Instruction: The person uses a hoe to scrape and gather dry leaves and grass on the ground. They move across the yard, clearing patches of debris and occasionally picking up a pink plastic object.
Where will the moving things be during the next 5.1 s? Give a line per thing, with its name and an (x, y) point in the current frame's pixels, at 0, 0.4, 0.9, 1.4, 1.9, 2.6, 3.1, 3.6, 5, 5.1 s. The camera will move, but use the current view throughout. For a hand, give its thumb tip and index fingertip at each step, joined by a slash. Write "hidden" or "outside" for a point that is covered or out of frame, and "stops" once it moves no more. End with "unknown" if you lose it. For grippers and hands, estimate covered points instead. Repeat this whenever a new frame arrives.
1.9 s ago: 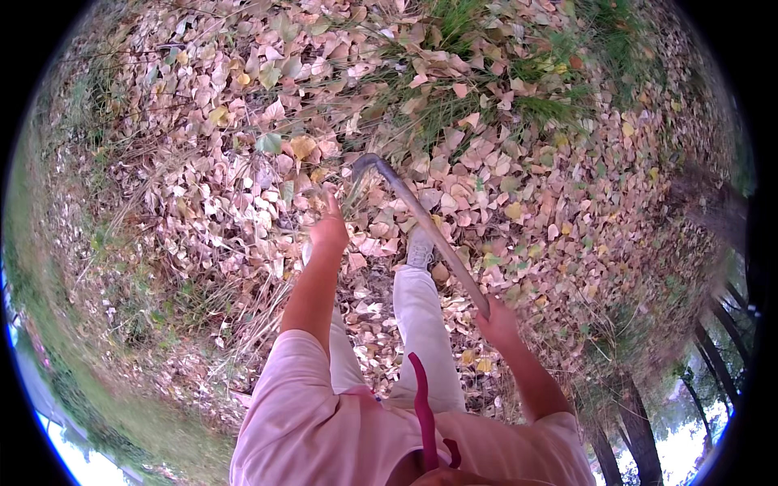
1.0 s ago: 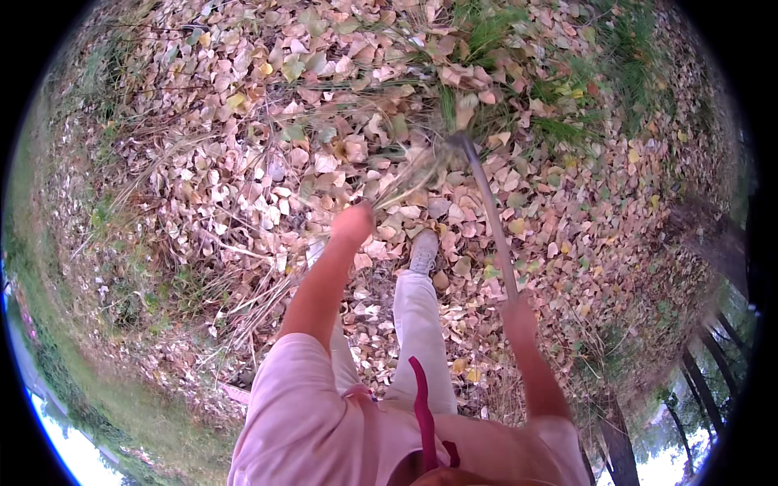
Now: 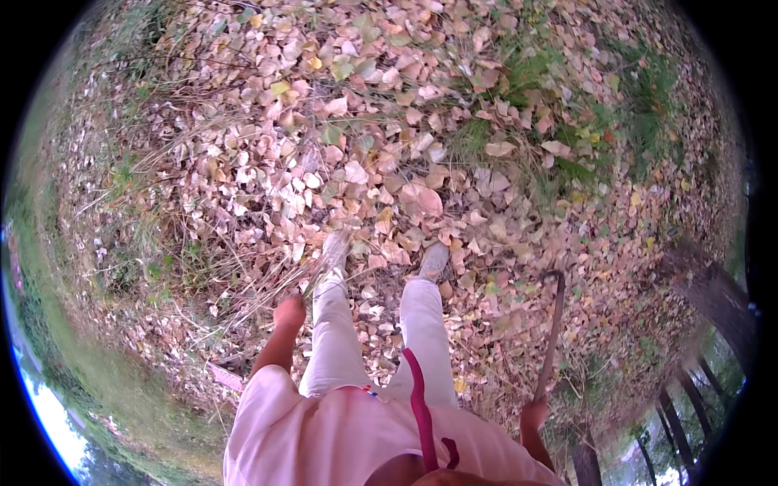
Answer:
long-handled sickle: (554, 330) (503, 176) (362, 187) (413, 222) (534, 276) (474, 182) (507, 294) (415, 181) (190, 286) (228, 254)
small bunch of dry grass stalks: (304, 282) (305, 258) (284, 219) (325, 232) (351, 259) (367, 253) (319, 265) (290, 305) (177, 301) (175, 284)
left hand: (301, 301)/(297, 301) (302, 272)/(303, 273) (293, 217)/(293, 211) (328, 241)/(323, 241) (338, 277)/(336, 273) (353, 273)/(345, 272) (309, 293)/(302, 290) (285, 338)/(282, 335) (208, 336)/(210, 336) (205, 329)/(208, 328)
right hand: (529, 401)/(539, 400) (480, 265)/(494, 259) (381, 248)/(392, 243) (433, 309)/(443, 303) (526, 343)/(539, 333) (504, 239)/(504, 236) (510, 363)/(519, 360) (412, 257)/(419, 256) (222, 340)/(228, 334) (243, 312)/(250, 309)

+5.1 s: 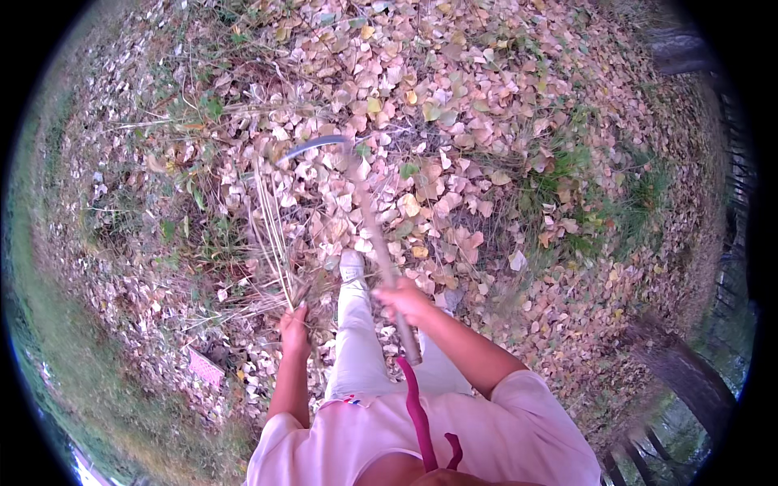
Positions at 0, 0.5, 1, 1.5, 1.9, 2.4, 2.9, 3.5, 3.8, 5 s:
long-handled sickle: (374, 237) (539, 298) (568, 300) (563, 263) (595, 228) (612, 117) (581, 22) (511, 38) (518, 43) (488, 22)
small bunch of dry grass stalks: (275, 249) (355, 255) hidden (216, 296) (216, 296) hidden hidden hidden hidden hidden
long bundle of green and dry grass: hidden hidden hidden hidden hidden hidden hidden (472, 7) (477, 18) outside
left hand: (301, 306)/(304, 305) (391, 291)/(407, 301) (74, 427)/(84, 424) (193, 342)/(188, 326) (223, 304)/(214, 284) (366, 138)/(352, 136) (525, 16)/(511, 9) (475, 11)/outside (480, 23)/(471, 20) (459, 1)/outside
right hand: (375, 293)/(379, 292) (512, 341)/(515, 343) (537, 349)/(540, 352) (528, 335)/(533, 336) (559, 277)/(564, 285) (598, 134)/(603, 140) (575, 32)/(577, 35) (542, 72)/(544, 77) (522, 62)/(525, 69) (502, 41)/(505, 46)

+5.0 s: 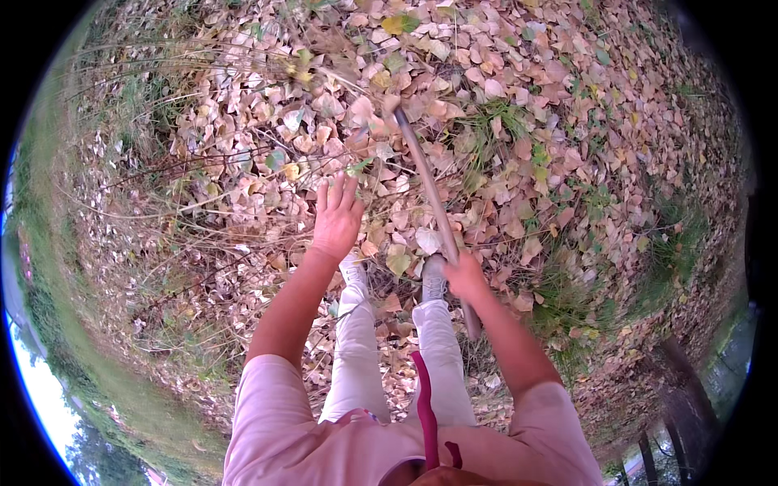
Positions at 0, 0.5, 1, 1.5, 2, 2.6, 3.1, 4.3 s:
long-handled sickle: (430, 194) (491, 283) (497, 194) (497, 262) (382, 248) (437, 224) (542, 368) (530, 76)
long bundle of green and dry grass: (340, 185) (413, 176) (426, 223) (363, 272) (309, 221) (360, 258) (425, 359) (140, 286)
left hand: (358, 210)/(357, 203) (414, 193)/(426, 160) (433, 222)/(424, 226) (357, 283)/(350, 284) (313, 218)/(313, 212) (364, 269)/(357, 261) (421, 373)/(424, 358) (156, 313)/(145, 300)
right hand: (444, 264)/(453, 261) (482, 355)/(492, 351) (501, 263)/(511, 261) (495, 348)/(506, 347) (436, 316)/(444, 307) (472, 288)/(480, 277) (536, 436)/(544, 432) (526, 203)/(537, 213)

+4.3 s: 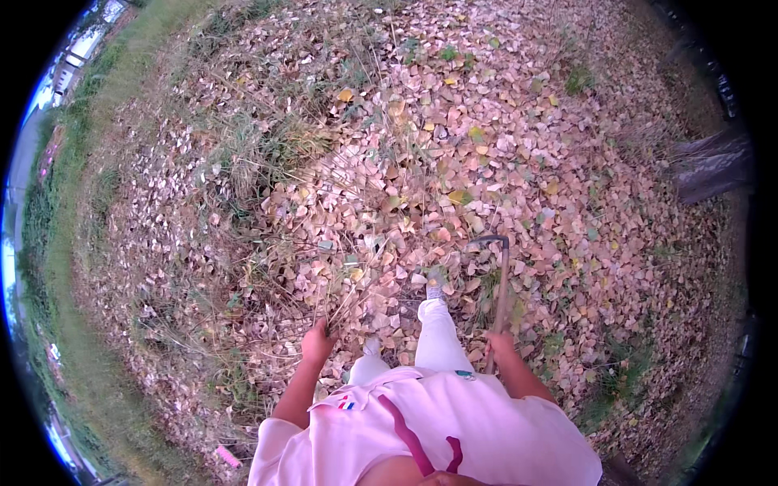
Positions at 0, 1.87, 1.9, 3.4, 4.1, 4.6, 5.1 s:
long-handled sickle: (502, 292) (411, 240) (412, 237) (401, 235) (428, 222) (414, 206) (477, 232)
long bundle of green and dry grass: (331, 318) (368, 214) (369, 220) (350, 235) (351, 245) (344, 240) (352, 283)
left hand: (340, 333)/(328, 325) (372, 221)/(362, 209) (376, 226)/(363, 220) (355, 237)/(345, 217) (367, 239)/(364, 238) (353, 231)/(352, 232) (377, 278)/(369, 272)
right hand: (486, 333)/(489, 337) (436, 289)/(441, 287) (436, 289)/(441, 288) (445, 264)/(448, 258) (463, 256)/(467, 254) (442, 231)/(446, 229) (499, 281)/(503, 275)

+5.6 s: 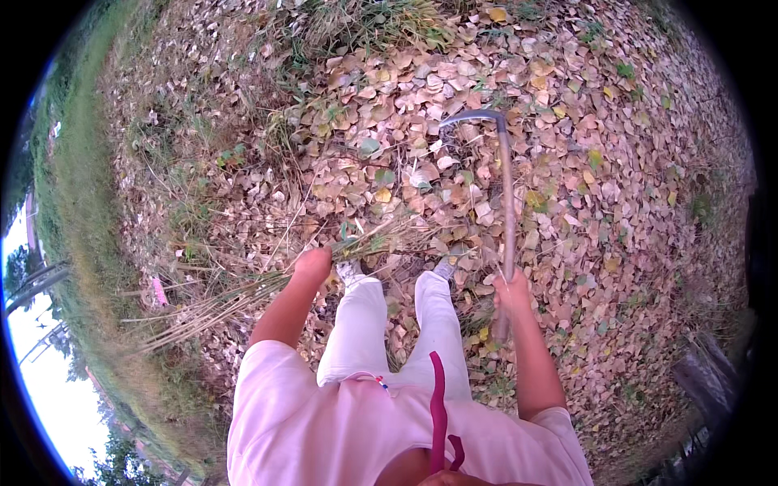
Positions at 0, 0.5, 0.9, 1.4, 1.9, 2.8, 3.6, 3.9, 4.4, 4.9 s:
long-handled sickle: (508, 207) (366, 239) (390, 220) (414, 263) (306, 211) (286, 239) (315, 253) (341, 246) (299, 243) (336, 261)
long bundle of green and dry grass: (304, 267) (277, 229) (297, 261) (281, 305) (249, 299) (275, 325) (285, 338) (282, 340) (290, 343) (294, 343)
left hand: (322, 261)/(324, 257) (330, 220)/(345, 207) (321, 240)/(322, 234) (305, 290)/(305, 286) (267, 287)/(266, 282) (290, 299)/(286, 297) (293, 308)/(292, 306) (293, 314)/(292, 310) (303, 312)/(303, 311) (300, 313)/(298, 312)
right hand: (494, 277)/(498, 275) (400, 300)/(408, 292) (398, 274)/(403, 276) (432, 329)/(440, 323) (319, 244)/(327, 239) (324, 265)/(326, 259) (359, 274)/(360, 265) (384, 271)/(386, 260) (344, 267)/(345, 257) (400, 298)/(399, 283)

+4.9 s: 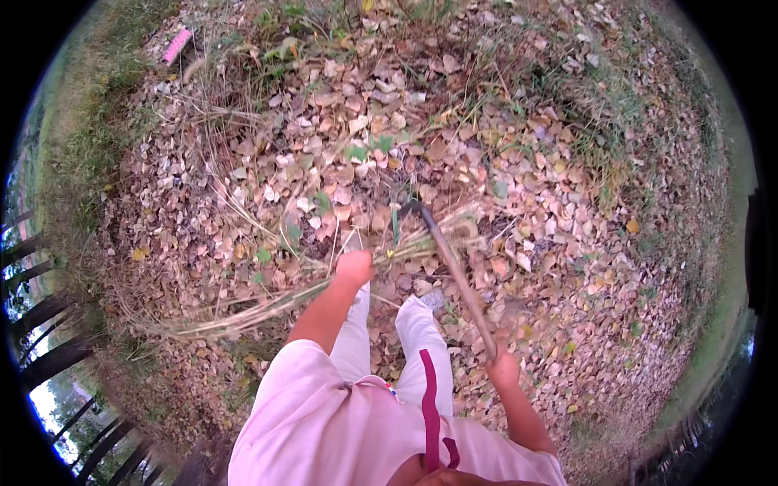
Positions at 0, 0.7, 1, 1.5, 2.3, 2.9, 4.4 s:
long-handled sickle: (456, 273) (617, 383) (563, 402) (561, 388) (612, 234) (606, 136) outside
long bundle of green and dry grass: (326, 286) outside hidden hidden (228, 96) stops
reddish-brown weed clump: (489, 79) (489, 79) (489, 79) (489, 79) (489, 79) (489, 79) outside
left hand: (368, 269)/(364, 264) (217, 243)/(212, 173) unknown
right hand: (489, 360)/(498, 350) (547, 424)/(551, 424) (502, 439)/(505, 439) (500, 427)/(503, 428) (540, 337)/(540, 352) (583, 141)/(582, 144) outside

